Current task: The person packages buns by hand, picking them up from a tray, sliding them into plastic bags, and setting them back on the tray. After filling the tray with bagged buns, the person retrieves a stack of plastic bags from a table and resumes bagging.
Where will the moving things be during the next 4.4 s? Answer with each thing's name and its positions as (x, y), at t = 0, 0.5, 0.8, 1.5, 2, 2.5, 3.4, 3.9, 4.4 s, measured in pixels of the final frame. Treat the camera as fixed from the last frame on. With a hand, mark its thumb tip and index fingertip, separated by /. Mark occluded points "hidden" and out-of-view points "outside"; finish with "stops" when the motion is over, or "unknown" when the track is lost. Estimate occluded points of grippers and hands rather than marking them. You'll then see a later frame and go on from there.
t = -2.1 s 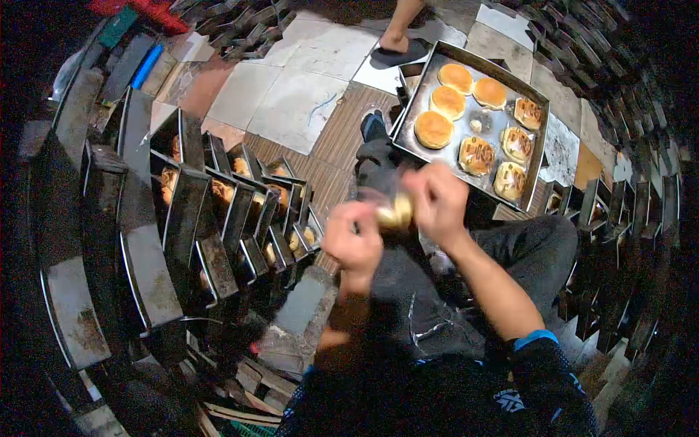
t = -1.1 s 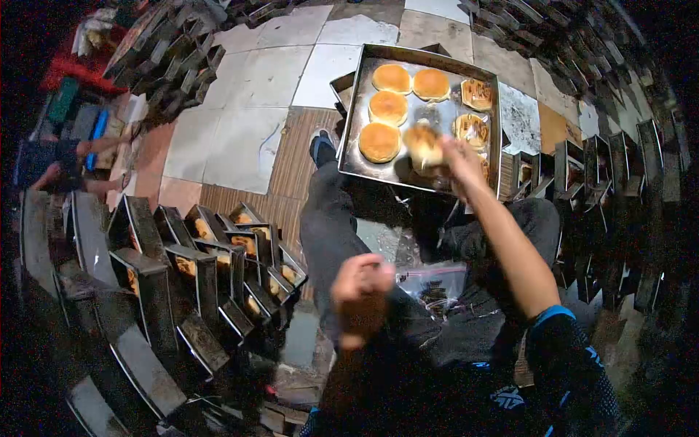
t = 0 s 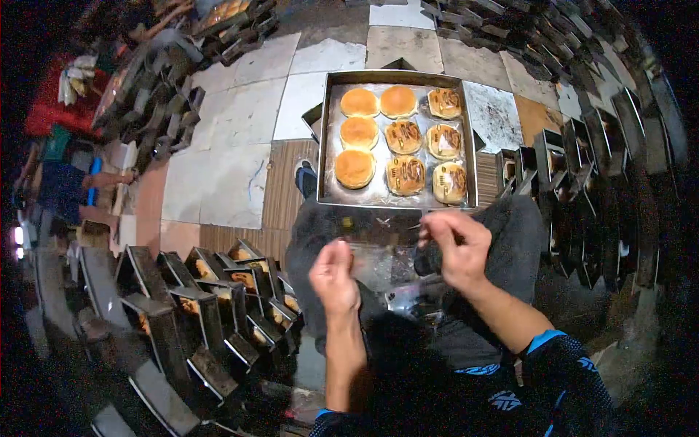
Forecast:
round golden bun: (398, 102) (398, 102) (402, 102) (389, 227) (354, 333) (305, 300) (393, 314) (342, 294) (356, 302)
clear printed plastic bag: (380, 243) (355, 298) (377, 297) (372, 228) (283, 261) (309, 261) (387, 292) (348, 288) (361, 298)
left hand: (337, 246)/(341, 244) (276, 266)/(283, 253) (284, 264)/(292, 254) (308, 241)/(308, 237) (320, 414)/(319, 334) (274, 366)/(300, 308) (351, 352)/(351, 323) (305, 334)/(297, 330) (330, 359)/(324, 353)
right hand: (434, 219)/(428, 215) (403, 81)/(403, 89) (407, 81)/(411, 90) (412, 228)/(399, 206) (403, 393)/(370, 401) (402, 392)/(378, 389) (411, 336)/(411, 327) (357, 303)/(357, 298) (380, 298)/(392, 311)

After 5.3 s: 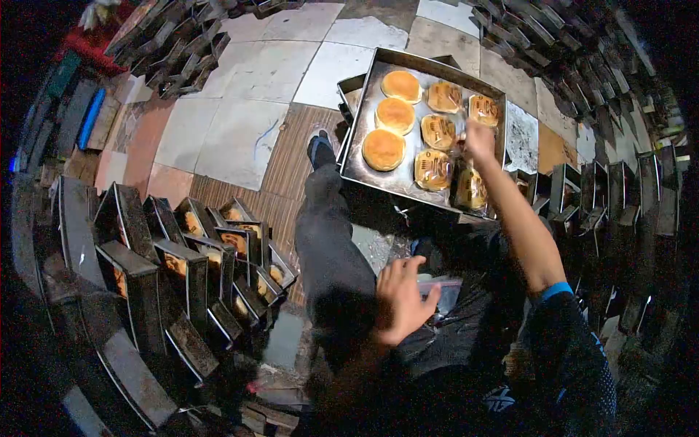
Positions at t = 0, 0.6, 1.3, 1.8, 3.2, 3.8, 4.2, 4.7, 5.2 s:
round golden bun: (401, 86) (401, 86) (401, 86) (428, 84) (344, 304) (361, 285) (400, 312) (342, 289) (343, 258)
clear printed plastic bag: hidden (445, 259) (383, 261) (392, 256) (338, 270) (347, 265) (391, 298) (341, 283) (345, 255)
left hand: (424, 283)/(417, 266) (426, 283)/(422, 272) (311, 250)/(310, 237) (322, 242)/(321, 239) (314, 378)/(356, 307) (331, 325)/(367, 280) (358, 326)/(399, 296) (322, 335)/(317, 335) (298, 291)/(300, 288)
right hand: (461, 125)/(457, 139) (500, 261)/(499, 255) (393, 66)/(404, 75) (437, 63)/(430, 72) (429, 408)/(418, 402) (435, 428)/(430, 420) (440, 361)/(447, 354) (405, 302)/(406, 297) (383, 237)/(391, 249)

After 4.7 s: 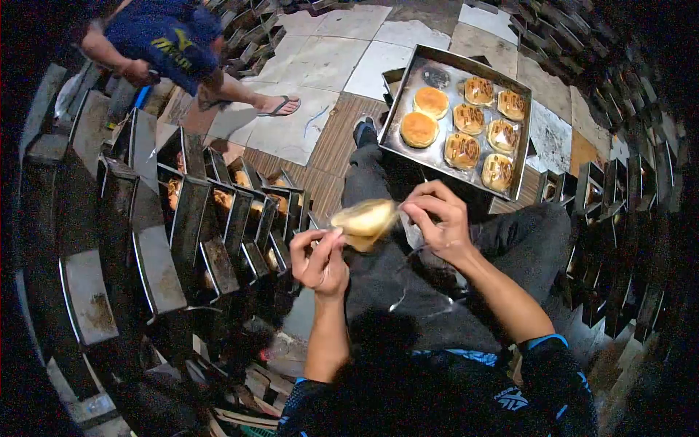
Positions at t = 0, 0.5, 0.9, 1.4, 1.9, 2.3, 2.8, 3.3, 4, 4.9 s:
round golden bun: (365, 220) (373, 206) (366, 249) (428, 131) (444, 76) stops
round golden bun: (430, 103) (430, 103) (430, 103) (430, 103) (430, 103) (430, 103) (430, 103) (442, 105) (429, 208) (351, 202)
clear printed plastic bag: (366, 223) (374, 206) (367, 250) (428, 131) (444, 76) stops
clear printed plastic bag: hidden hidden hidden hidden (444, 262) (448, 225) (396, 237) (418, 237) (394, 201) (343, 196)
left hand: (340, 242)/(335, 237) (327, 214)/(329, 214) (333, 262)/(334, 265) (358, 208)/(358, 205) (444, 256)/(438, 246) (425, 206)/(427, 205) (340, 198)/(339, 201) (349, 189)/(349, 193) (374, 198)/(387, 179) (324, 211)/(367, 187)
right hand: (415, 220)/(415, 214) (402, 171)/(409, 184) (421, 227)/(425, 230) (438, 110)/(442, 119) (457, 252)/(455, 244) (510, 206)/(509, 200) (426, 93)/(436, 96) (438, 82)/(437, 88) (444, 242)/(439, 207) (458, 354)/(454, 347)

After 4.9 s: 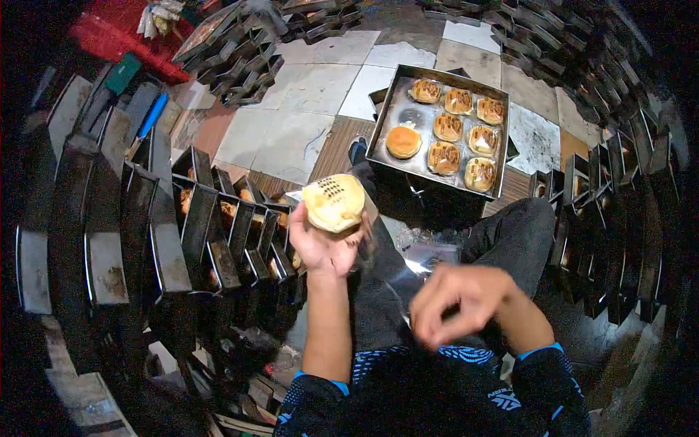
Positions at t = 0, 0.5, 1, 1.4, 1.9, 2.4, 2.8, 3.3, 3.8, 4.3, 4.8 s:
round golden bun: (334, 202) (391, 254) (362, 231) (367, 248) (358, 229) (415, 116) stops
round golden bun: (403, 142) (403, 142) (403, 142) (403, 142) (403, 142) (403, 142) (403, 142) (403, 142) (401, 141) (422, 200) (378, 233)
clear printed plastic bag: (334, 204) (394, 249) (371, 245) (374, 254) (354, 235) (415, 116) stops
clear printed plastic bag: hidden hidden hidden hidden hidden hidden (439, 256) (380, 198) (356, 207) (381, 204) (357, 201)
left hand: (306, 203)/(341, 184) (355, 238)/(354, 233) (333, 240)/(329, 234) (330, 264)/(328, 264) (304, 218)/(310, 219) (422, 241)/(414, 230) (434, 249)/(429, 240) (343, 200)/(344, 202) (307, 214)/(326, 209) (345, 198)/(346, 197) (319, 217)/(367, 181)
right hand: (424, 321)/(421, 315) (409, 225)/(412, 216) (375, 218)/(376, 214) (393, 233)/(399, 248) (359, 224)/(356, 200) (431, 178)/(432, 179) (451, 251)/(454, 239) (419, 178)/(417, 178) (413, 136)/(408, 136) (438, 211)/(436, 189) (413, 266)/(394, 242)

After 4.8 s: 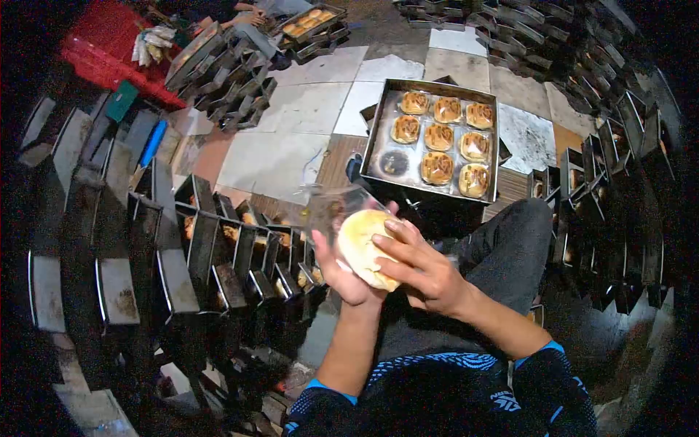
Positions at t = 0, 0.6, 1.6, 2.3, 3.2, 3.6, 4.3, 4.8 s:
round golden bun: (439, 137) (439, 137) (439, 137) (439, 137) (439, 137) (439, 137) outside hidden
round golden bun: (447, 109) (447, 109) (447, 109) (447, 109) (447, 109) (447, 109) outside hidden
round golden bun: (414, 103) (414, 103) (414, 103) (414, 103) (414, 103) (414, 103) outside hidden
round golden bun: (405, 129) (405, 129) (405, 129) (405, 129) (405, 129) (405, 129) outside hidden
round golden bun: (368, 248) (350, 256) (383, 245) (341, 235) (344, 229) (372, 143) outside hidden
square metal baking tray: (433, 140) (433, 140) (433, 140) (433, 140) (433, 140) (431, 139) outside hidden
clear printed plastic bag: (439, 137) (439, 137) (439, 137) (439, 137) (439, 137) (439, 137) outside hidden
clear printed plastic bag: (447, 109) (447, 109) (447, 109) (447, 109) (447, 109) (447, 109) outside hidden
clear printed plastic bag: (414, 103) (414, 103) (414, 103) (414, 103) (414, 103) (414, 103) outside hidden
clear printed plastic bag: (405, 129) (405, 129) (405, 129) (405, 129) (405, 129) (405, 129) outside hidden
clear printed plastic bag: (347, 219) (318, 245) (383, 243) (343, 240) (337, 230) (372, 143) outside hidden
left hand: (311, 236)/(354, 199) (295, 268)/(307, 195) (353, 247)/(373, 227) (324, 253)/(322, 249) (301, 236)/(304, 236) (343, 225)/(340, 230) (396, 241)/(381, 230) (420, 290)/(429, 273)
right hand: (405, 276)/(382, 255) (391, 303)/(368, 277) (401, 245)/(402, 237) (366, 230)/(367, 226) (354, 238)/(351, 213) (460, 152)/(478, 139) (634, 97)/(621, 94) unknown

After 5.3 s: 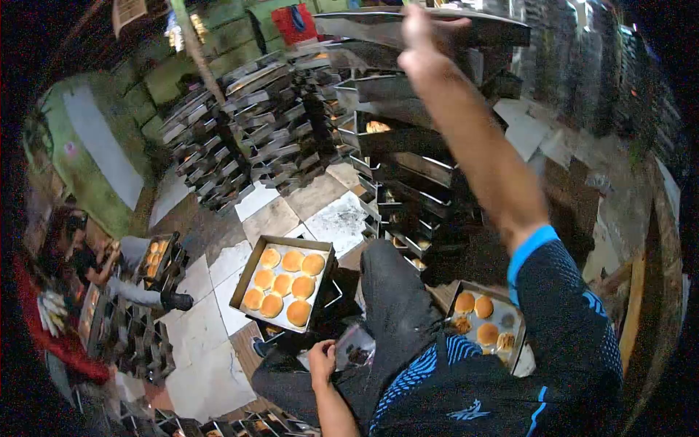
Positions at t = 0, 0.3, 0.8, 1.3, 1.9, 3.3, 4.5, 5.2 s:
round golden bun: (298, 314) (298, 314) (298, 314) (298, 314) (292, 313) (256, 347) (287, 354) (253, 363)
clear printed plastic bag: hidden hidden (320, 332) (270, 358) (270, 354) (253, 348) (275, 349) (247, 361)
left hand: (333, 347)/(332, 343) (332, 351)/(330, 349) (326, 339)/(317, 339) (252, 373)/(252, 375) (248, 370)/(252, 371) (242, 361)/(244, 340) (266, 367)/(264, 367) (242, 379)/(245, 381)
right hand: (411, 4)/(450, 19) (344, 33)/(386, 24) (321, 318)/(318, 317) (285, 306)/(290, 306) (283, 312)/(292, 301) (296, 366)/(289, 364) (271, 331)/(270, 328) (244, 339)/(250, 341)

